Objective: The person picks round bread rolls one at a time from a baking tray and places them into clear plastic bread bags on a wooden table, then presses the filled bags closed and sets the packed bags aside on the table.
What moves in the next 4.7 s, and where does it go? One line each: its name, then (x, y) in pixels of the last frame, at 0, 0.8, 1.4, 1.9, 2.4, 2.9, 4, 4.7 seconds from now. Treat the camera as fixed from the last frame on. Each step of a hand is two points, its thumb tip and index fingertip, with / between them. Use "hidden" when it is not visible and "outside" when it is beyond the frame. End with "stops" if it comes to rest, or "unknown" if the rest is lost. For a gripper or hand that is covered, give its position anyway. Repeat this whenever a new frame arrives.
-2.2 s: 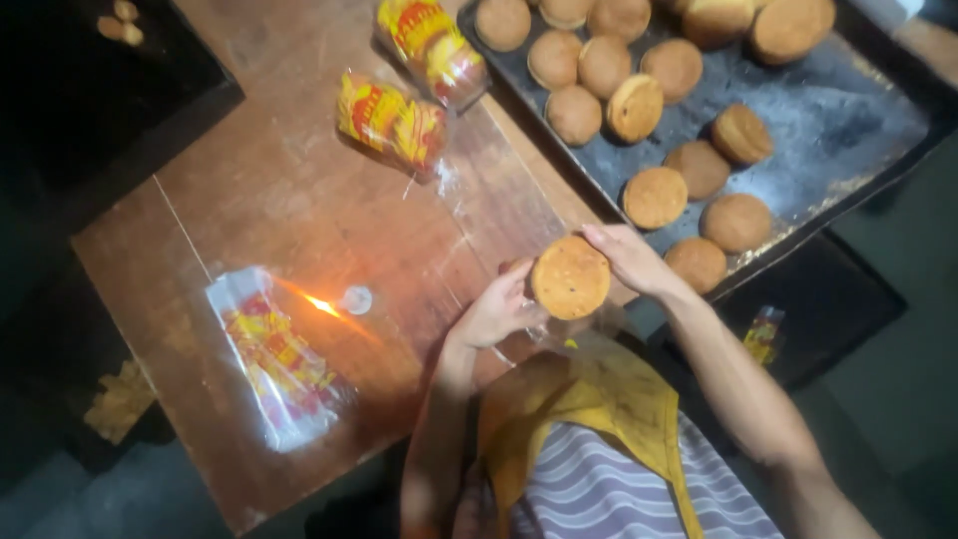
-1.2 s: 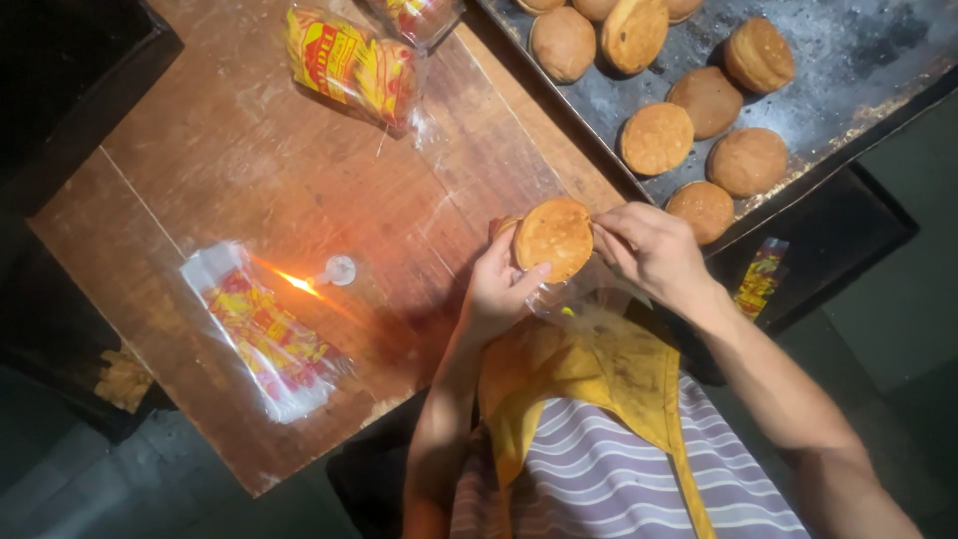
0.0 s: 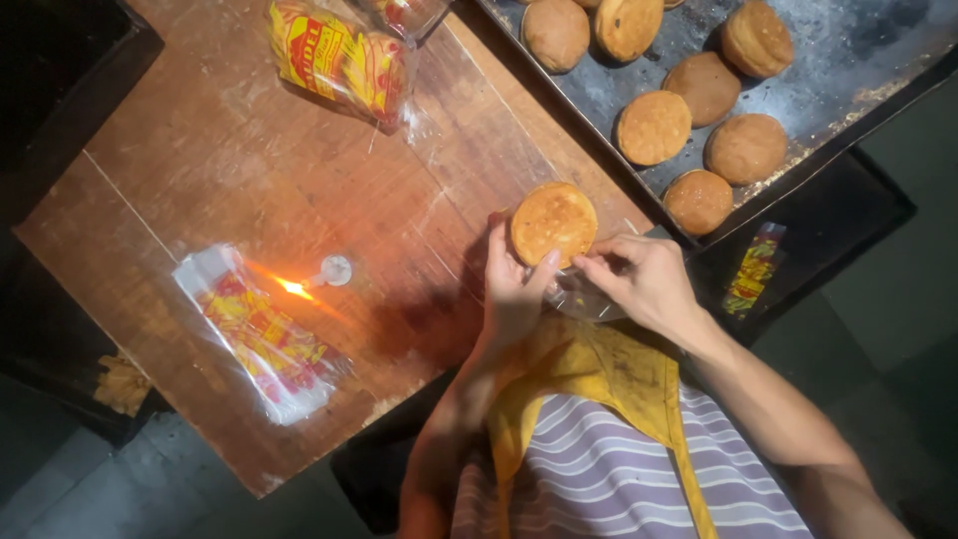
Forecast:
printed plastic bread bag with rolls: (572, 293) (528, 295) (525, 245) (520, 242) (526, 253) (534, 249) (570, 251) (571, 243)
golden flat-faced bread roll: (554, 225) (546, 242) (583, 271) (590, 256) (665, 252) hidden hidden hidden
round brown sliced bread roll: (757, 39) (757, 39) (757, 39) (757, 39) (757, 39) (757, 39) (680, 41) (634, 87)
left hand: (555, 255)/(531, 213) (528, 260)/(538, 234) (579, 287)/(575, 239) (583, 275)/(572, 225) (544, 273)/(544, 268) (585, 252)/(581, 252) (548, 261)/(541, 245) (543, 230)/(543, 228)
right hand: (583, 264)/(590, 254) (709, 279)/(690, 247) (615, 262)/(609, 239) (643, 280)/(624, 225) (687, 278)/(661, 250) (591, 316)/(582, 282) (779, 5)/(763, 11) (635, 72)/(632, 40)

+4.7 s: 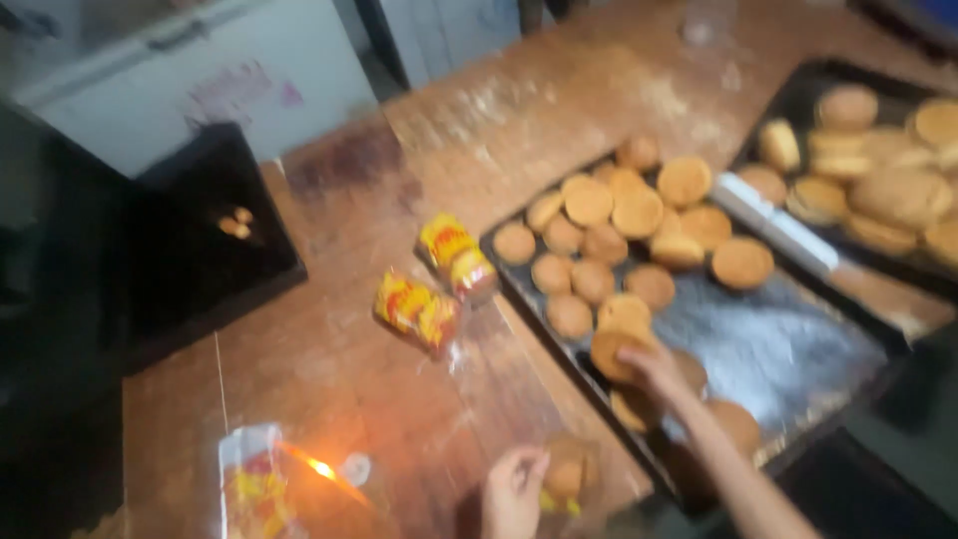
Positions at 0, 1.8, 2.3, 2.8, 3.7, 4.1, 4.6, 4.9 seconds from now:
printed plastic bread bag with rolls: (566, 472) hidden hidden (512, 505) (521, 476) (508, 479) (493, 482) (497, 481)
round brown sliced bread roll: (621, 356) hidden (674, 292) stops
brown bread roll with pale side: (677, 250) (634, 252) (664, 249) (664, 249) (664, 249) (664, 249) (664, 249) (630, 245)
large sliced bread roll: hidden outside (939, 231) (753, 299) (673, 383) (954, 240) stops
right hand: (619, 346)/(618, 326) (648, 261)/(644, 247) (909, 237)/outside (799, 284)/(750, 273) (707, 364)/(690, 360) (809, 280)/(817, 278) (637, 267)/(667, 227) (619, 256)/(637, 233)

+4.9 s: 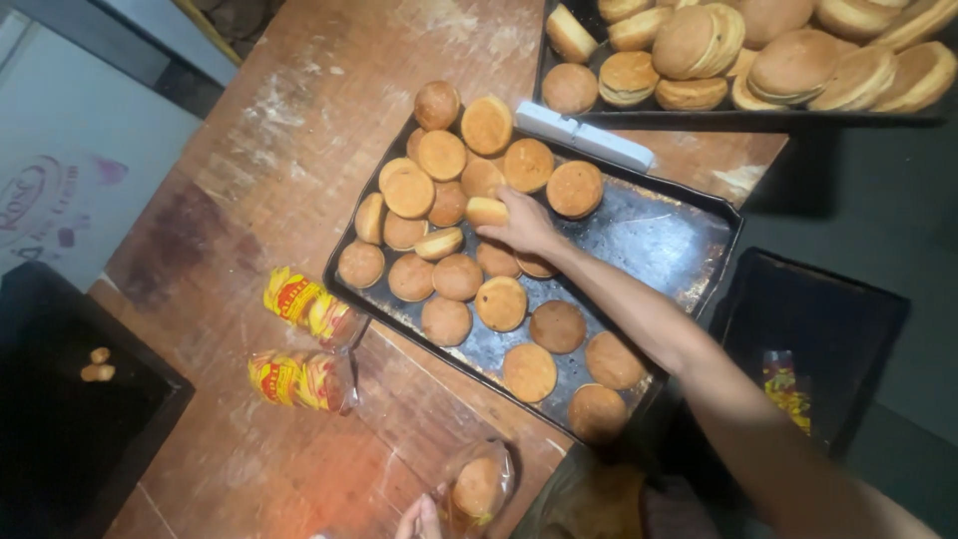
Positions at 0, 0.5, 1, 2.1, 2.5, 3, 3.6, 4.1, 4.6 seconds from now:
printed plastic bread bag with rolls: (477, 485) (484, 476) (477, 477) (464, 491) (451, 482) (452, 491) (428, 501) (456, 502) (461, 500)
brown bread roll with pale side: (488, 213) (532, 263) (513, 353) (490, 459) (504, 469) (509, 474) (524, 450) (521, 442) (517, 472)
left hand: (426, 499)/(426, 493) (435, 486)/(439, 477) (437, 488)/(441, 475) (497, 489)/(491, 455) (496, 509)/(496, 468) (514, 506)/(512, 459) (497, 512)/(500, 468) (466, 532)/(470, 492) (474, 520)/(482, 505)
right hand: (482, 230)/(490, 196) (566, 260)/(531, 249) (534, 399)/(522, 341) (525, 466)/(524, 453) (644, 466)/(633, 448) (544, 481)/(532, 466) (555, 458)/(538, 410) (523, 478)/(517, 415) (521, 525)/(519, 458)

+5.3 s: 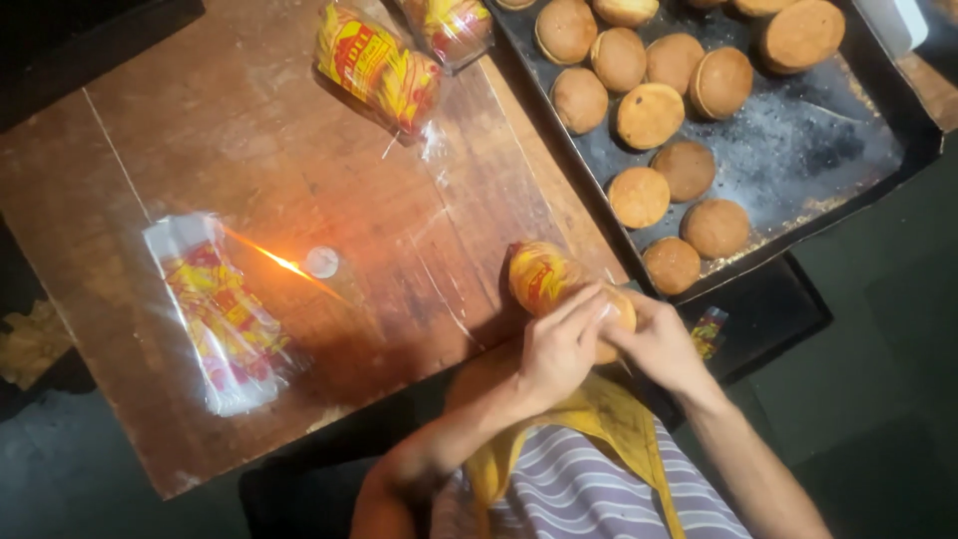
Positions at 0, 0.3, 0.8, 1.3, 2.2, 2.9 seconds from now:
printed plastic bread bag with rolls: (548, 281) (539, 285) (499, 336) (494, 348) (480, 323) (480, 324)
brown bread roll with pale side: (606, 322) (593, 307) (527, 360) (506, 368) hidden hidden
left hand: (596, 311)/(600, 291) (576, 316)/(582, 294) (503, 358)/(507, 348) (444, 317)/(471, 305) (480, 354)/(438, 314) (509, 414)/(448, 343)
right hand: (600, 328)/(599, 295) (607, 315)/(602, 289) (563, 358)/(575, 349) (494, 302)/(485, 300) (512, 337)/(509, 302) (511, 302)/(504, 287)

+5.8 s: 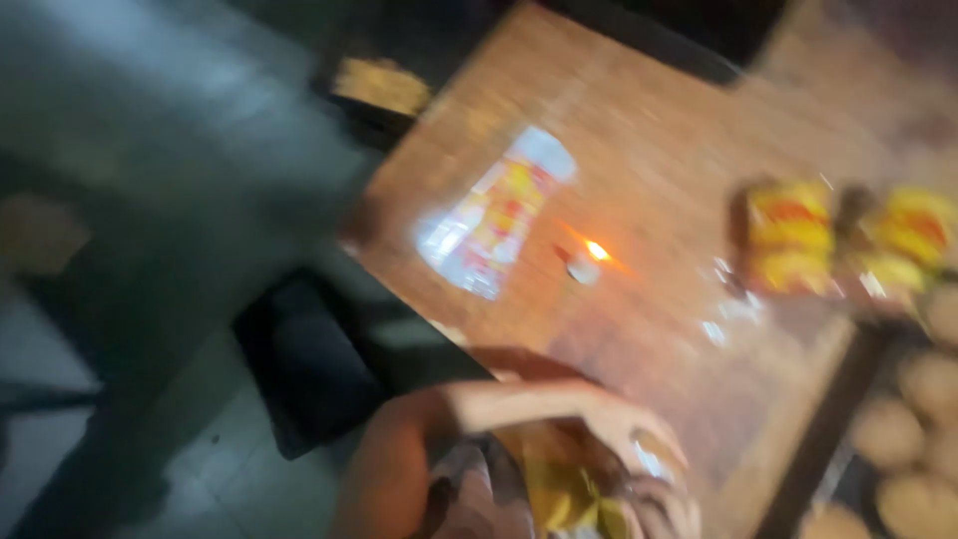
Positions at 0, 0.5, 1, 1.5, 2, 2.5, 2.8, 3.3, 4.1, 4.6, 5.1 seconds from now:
printed plastic bread bag with rolls: (644, 461) (650, 456) (652, 442) (650, 439) (648, 428) (624, 388) (608, 358) (614, 357) (605, 384) (658, 342) (773, 245)
left hand: (632, 437)/(667, 417) (644, 467)/(688, 456) (648, 451)/(677, 427) (652, 447)/(681, 421) (644, 411)/(656, 406) (624, 340)/(648, 355) (590, 303)/(608, 319) (595, 290)/(620, 303) (606, 367)/(627, 351) (667, 306)/(672, 291) (777, 260)/(751, 208)

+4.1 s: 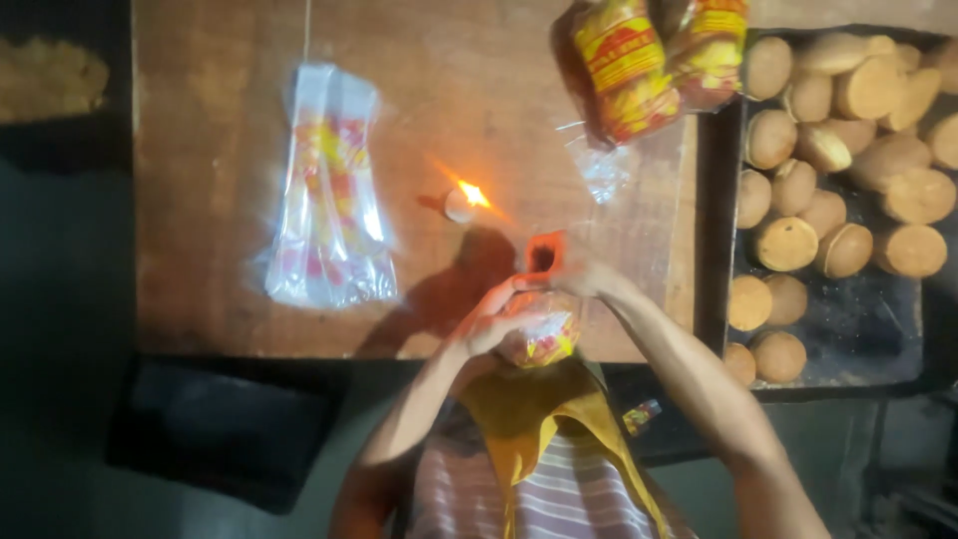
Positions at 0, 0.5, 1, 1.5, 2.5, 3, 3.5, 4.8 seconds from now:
printed plastic bread bag with rolls: (540, 325) (560, 252) (607, 94) (585, 100) stops
round brown sliced bread roll: (844, 250) (844, 250) (844, 250) (844, 250) (844, 250) (844, 250) (844, 250) (718, 366)
empty printed plastic bread bag: (329, 187) (329, 187) (329, 187) (329, 187) (510, 330) (605, 403) (681, 327) (592, 297)
left hand: (536, 315)/(541, 280) (554, 221)/(547, 195) (617, 109)/(572, 64) (508, 275)/(501, 273) (504, 361)/(482, 333) (613, 387)/(637, 352) (721, 374)/(716, 371) (666, 349)/(661, 329)
right hand: (526, 280)/(538, 272) (593, 251)/(592, 220) (652, 300)/(649, 279) (653, 313)/(641, 300) (531, 344)/(515, 331) (703, 434)/(687, 417) (786, 434)/(788, 409) (813, 411)/(742, 362)

